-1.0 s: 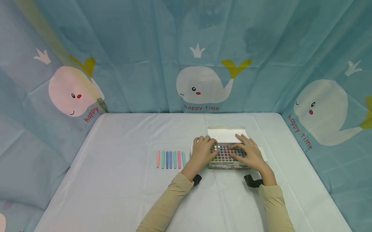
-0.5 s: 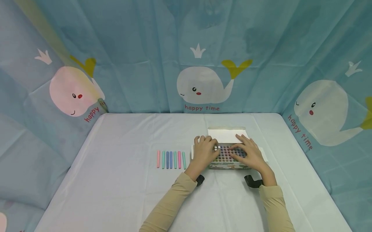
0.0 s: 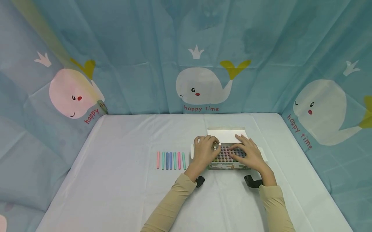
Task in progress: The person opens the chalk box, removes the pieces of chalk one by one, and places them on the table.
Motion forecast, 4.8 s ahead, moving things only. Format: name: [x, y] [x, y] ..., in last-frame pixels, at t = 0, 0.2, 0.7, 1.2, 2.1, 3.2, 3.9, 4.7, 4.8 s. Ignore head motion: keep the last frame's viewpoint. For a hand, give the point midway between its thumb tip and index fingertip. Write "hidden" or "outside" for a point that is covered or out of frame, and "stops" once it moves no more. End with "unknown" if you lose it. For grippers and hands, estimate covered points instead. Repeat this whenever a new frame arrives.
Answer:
white chalk stick: [220, 145] [220, 144] [219, 140] [214, 139] [195, 144] [173, 149] [158, 157] [154, 160] [154, 160]
left hand: [216, 145] [217, 144] [216, 140] [212, 140] [194, 144] [170, 145] [156, 148] [150, 153] [150, 153]

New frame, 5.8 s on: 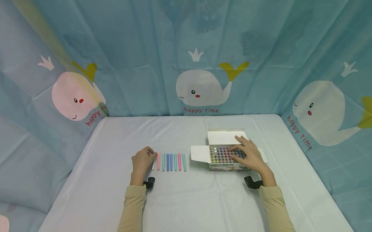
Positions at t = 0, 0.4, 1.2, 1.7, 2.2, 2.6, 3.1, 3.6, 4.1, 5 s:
white chalk stick: [216, 151] [216, 151] [216, 151] [216, 151] [216, 151] [216, 151] [216, 151] [215, 150] [216, 147] [209, 143]
left hand: [150, 154] [155, 150] [174, 148] [184, 146] [201, 147] [210, 151] [213, 153] [213, 153] [213, 148] [207, 143]

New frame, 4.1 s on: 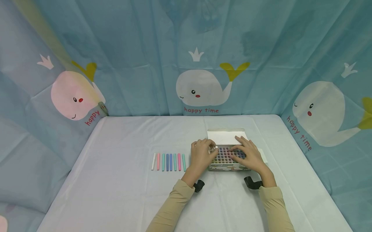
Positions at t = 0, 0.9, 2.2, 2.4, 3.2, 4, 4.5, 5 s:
white chalk stick: [216, 148] [209, 143] [187, 147] [183, 146] [164, 146] [151, 158] [150, 161] [149, 161]
left hand: [214, 148] [208, 143] [183, 144] [179, 142] [161, 142] [147, 150] [146, 153] [146, 155]

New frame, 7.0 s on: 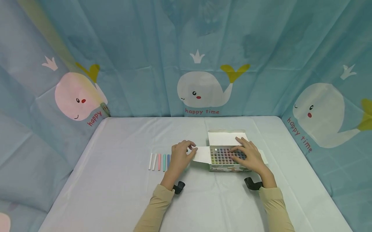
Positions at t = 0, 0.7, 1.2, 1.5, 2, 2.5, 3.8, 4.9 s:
white chalk stick: [216, 150] [216, 150] [216, 150] [216, 149] [216, 148] [216, 145] [197, 144] [174, 147]
left hand: [193, 148] [210, 150] [212, 151] [212, 151] [213, 150] [214, 146] [195, 143] [171, 143]

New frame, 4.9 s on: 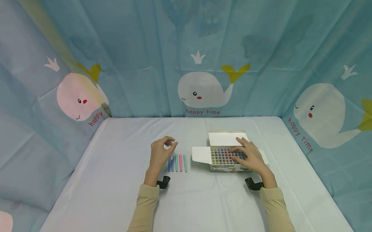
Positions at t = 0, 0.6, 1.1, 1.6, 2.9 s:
white chalk stick: [174, 147] [161, 152] [153, 158] [147, 161] [146, 162]
left hand: [172, 143] [158, 145] [151, 149] [144, 153] [142, 155]

